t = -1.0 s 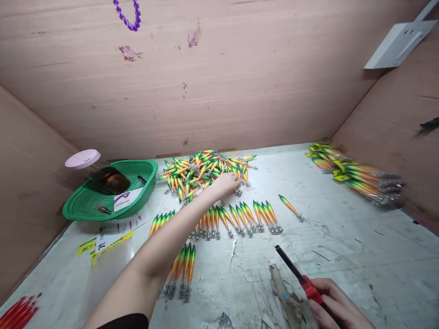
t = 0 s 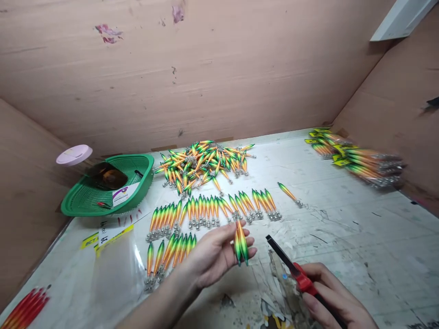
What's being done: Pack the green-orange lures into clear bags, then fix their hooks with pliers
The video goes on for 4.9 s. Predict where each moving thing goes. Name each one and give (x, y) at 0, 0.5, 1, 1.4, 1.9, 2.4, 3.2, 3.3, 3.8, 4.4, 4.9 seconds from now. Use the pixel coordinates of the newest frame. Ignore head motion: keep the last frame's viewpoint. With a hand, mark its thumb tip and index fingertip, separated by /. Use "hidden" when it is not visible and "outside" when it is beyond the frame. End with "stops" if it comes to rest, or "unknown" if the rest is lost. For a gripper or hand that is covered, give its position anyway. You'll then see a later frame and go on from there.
red and black pliers: hidden hidden (283, 294) (277, 291) (277, 293) (278, 289) (278, 284) (279, 285) (278, 289) (268, 297) (271, 294)
pair of green-orange lures: (240, 240) (232, 267) (228, 262) (220, 266) (222, 269) (219, 266) (218, 257) (218, 258) (218, 259) (222, 260) (223, 260)
left hand: (241, 228)/(246, 227) (244, 278)/(242, 263) (236, 264)/(236, 261) (225, 266)/(229, 258) (221, 275)/(231, 261) (224, 268)/(230, 264) (225, 257)/(223, 257) (226, 258)/(222, 257) (228, 260)/(222, 261) (224, 271)/(238, 264) (221, 270)/(237, 264)

